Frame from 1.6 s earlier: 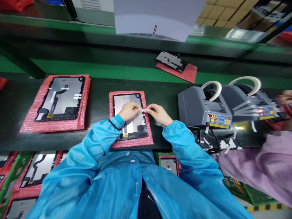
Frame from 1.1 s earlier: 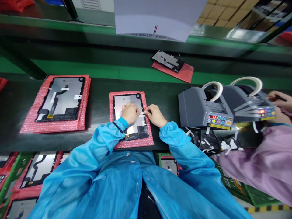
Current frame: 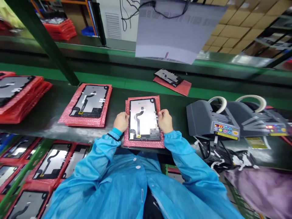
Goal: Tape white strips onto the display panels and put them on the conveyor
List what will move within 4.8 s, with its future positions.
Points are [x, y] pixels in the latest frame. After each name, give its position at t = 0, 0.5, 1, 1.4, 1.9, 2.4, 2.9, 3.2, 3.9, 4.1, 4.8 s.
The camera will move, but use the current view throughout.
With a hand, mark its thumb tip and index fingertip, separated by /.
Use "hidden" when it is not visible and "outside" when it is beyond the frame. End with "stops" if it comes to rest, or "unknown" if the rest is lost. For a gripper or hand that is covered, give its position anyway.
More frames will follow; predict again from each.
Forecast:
display panel on red bubble wrap: [143, 120] [91, 100] [87, 102] [87, 102] [87, 102] hidden hidden hidden hidden hidden hidden
display panel on red bubble wrap: [169, 78] [169, 78] [161, 74] [158, 77] [136, 83] [96, 85] [90, 96] [86, 103] [88, 101] stops
white tape strip: hidden hidden hidden hidden hidden hidden hidden hidden [215, 138] [220, 139] [140, 114]
left hand: [128, 116]/[129, 119] [78, 91]/[75, 96] [112, 105]/[111, 102] [130, 108]/[130, 107] [125, 83]/[127, 88] [82, 92]/[80, 92] [81, 97]/[78, 99] [80, 95]/[81, 99] [135, 119]/[139, 118] [137, 114]/[140, 115] [136, 127]/[141, 117]
right hand: [159, 113]/[159, 115] [104, 95]/[105, 94] [165, 76]/[167, 76] [163, 80]/[169, 80] [144, 84]/[146, 87] [111, 84]/[113, 89] [103, 97]/[103, 102] [99, 102]/[102, 108] [202, 141]/[200, 145] [222, 138]/[216, 144] [142, 113]/[141, 115]

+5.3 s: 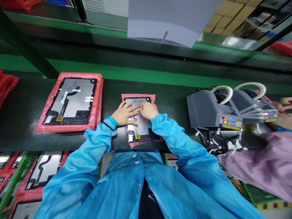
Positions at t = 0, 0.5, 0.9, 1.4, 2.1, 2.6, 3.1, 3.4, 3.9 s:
white tape strip: hidden hidden [225, 132] [235, 132] [166, 106] [161, 103] [158, 103] [155, 103] [153, 108]
white tape strip: hidden hidden hidden [216, 128] [156, 117] [151, 115] stops
left hand: [137, 125]/[140, 113] [137, 120]/[139, 109] [160, 131]/[161, 121] [157, 139]/[162, 126] [161, 117]/[156, 118] [152, 113]/[149, 116] [150, 113]/[148, 117] [150, 114]/[148, 117] [151, 106]/[149, 108]
right hand: [138, 108]/[140, 110] [199, 125]/[191, 131] [231, 133]/[222, 135] [229, 130]/[231, 135] [162, 118]/[167, 110] [156, 113]/[162, 107] [154, 113]/[159, 106] [153, 114]/[157, 106] [156, 109]/[156, 111]

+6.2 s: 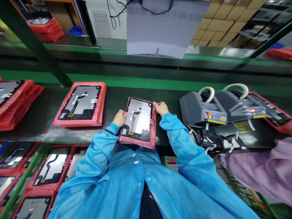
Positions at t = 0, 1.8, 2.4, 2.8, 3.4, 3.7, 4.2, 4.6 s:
display panel on red bubble wrap: [138, 120] hidden hidden hidden hidden hidden [79, 101] [79, 101]
display panel on red bubble wrap: hidden [194, 181] [182, 177] [180, 177] [185, 179] [210, 194] [152, 118] [139, 118]
right hand: [151, 106]/[153, 107] [173, 175]/[171, 173] [182, 174]/[189, 178] [181, 174]/[189, 178] [183, 180]/[184, 174] [221, 208]/[215, 195] [157, 112]/[162, 106] [177, 121]/[177, 124]

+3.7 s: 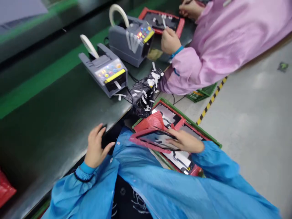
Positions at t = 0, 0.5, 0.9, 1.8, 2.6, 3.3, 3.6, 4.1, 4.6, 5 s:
display panel on red bubble wrap: [155, 139] [66, 129] [66, 133] [61, 134] stops
white tape strip: hidden hidden hidden [126, 78] [49, 114] [62, 108] [73, 107] [69, 109] [74, 109] [74, 110]
white tape strip: hidden hidden hidden [121, 86] [64, 128] [73, 122] [79, 120] [78, 122] [81, 122] [81, 122]
left hand: [112, 141]/[106, 127] [33, 142]/[40, 130] [44, 140]/[40, 140] [49, 134]/[55, 129] [59, 127]/[62, 130] [70, 123]/[71, 125] [71, 122]/[75, 124] [72, 122]/[75, 124] [73, 122]/[76, 124] [75, 124]/[75, 124]
right hand: [165, 141]/[160, 134] [65, 117]/[70, 104] [92, 108]/[99, 108] [118, 83]/[131, 83] [57, 130]/[60, 115] [64, 122]/[72, 109] [75, 120]/[81, 107] [72, 121]/[78, 109] [78, 121]/[80, 109] [79, 122]/[81, 109]

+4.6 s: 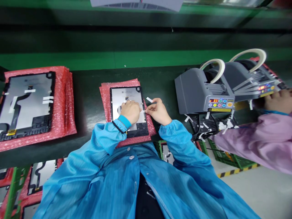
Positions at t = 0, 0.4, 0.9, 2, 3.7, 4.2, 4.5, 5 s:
display panel on red bubble wrap: [128, 112] [128, 112] [128, 112] [128, 112] hidden [20, 105] [24, 110] [32, 105]
display panel on red bubble wrap: hidden hidden hidden hidden [110, 126] [126, 111] stops
white tape strip: [150, 100] [149, 100] [144, 106] [48, 97] stops
white tape strip: [142, 111] [142, 112] [47, 101] stops
left hand: [140, 108]/[137, 109] [139, 110]/[137, 110] [141, 104]/[139, 106] [137, 106]/[136, 105] [92, 133]/[89, 127] outside outside/[8, 113] unknown
right hand: [145, 111]/[152, 102] [144, 111]/[152, 103] [145, 109]/[147, 108] [149, 109]/[143, 108] [136, 122]/[138, 121] [38, 96]/[44, 91] [45, 110]/[47, 105] [80, 138]/[85, 117]

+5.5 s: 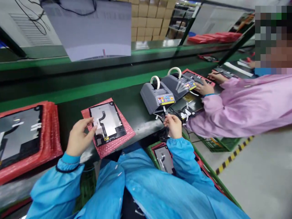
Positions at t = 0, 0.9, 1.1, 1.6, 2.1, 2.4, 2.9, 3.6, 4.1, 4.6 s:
white tape strip: [165, 110] [107, 114] stops
white tape strip: hidden hidden hidden hidden hidden [165, 108] [176, 107] [136, 105] [123, 105] [123, 108]
white tape strip: hidden hidden hidden hidden hidden hidden [166, 109] [130, 118] [118, 117] [119, 119]
left hand: [95, 126]/[93, 119] [105, 124]/[108, 118] [106, 125]/[108, 118] [107, 126]/[108, 118] [106, 125]/[107, 118] [105, 121]/[106, 116] [114, 118]/[116, 114] [130, 116]/[127, 117] [117, 116]/[115, 120] [117, 118]/[117, 122]
right hand: [165, 113]/[164, 117] [109, 112]/[110, 115] [107, 113]/[108, 116] [104, 114]/[108, 115] [138, 110]/[141, 118] [166, 107]/[165, 113] [171, 108]/[174, 111] [131, 117]/[138, 109] [118, 115]/[126, 108] [121, 117]/[124, 111]

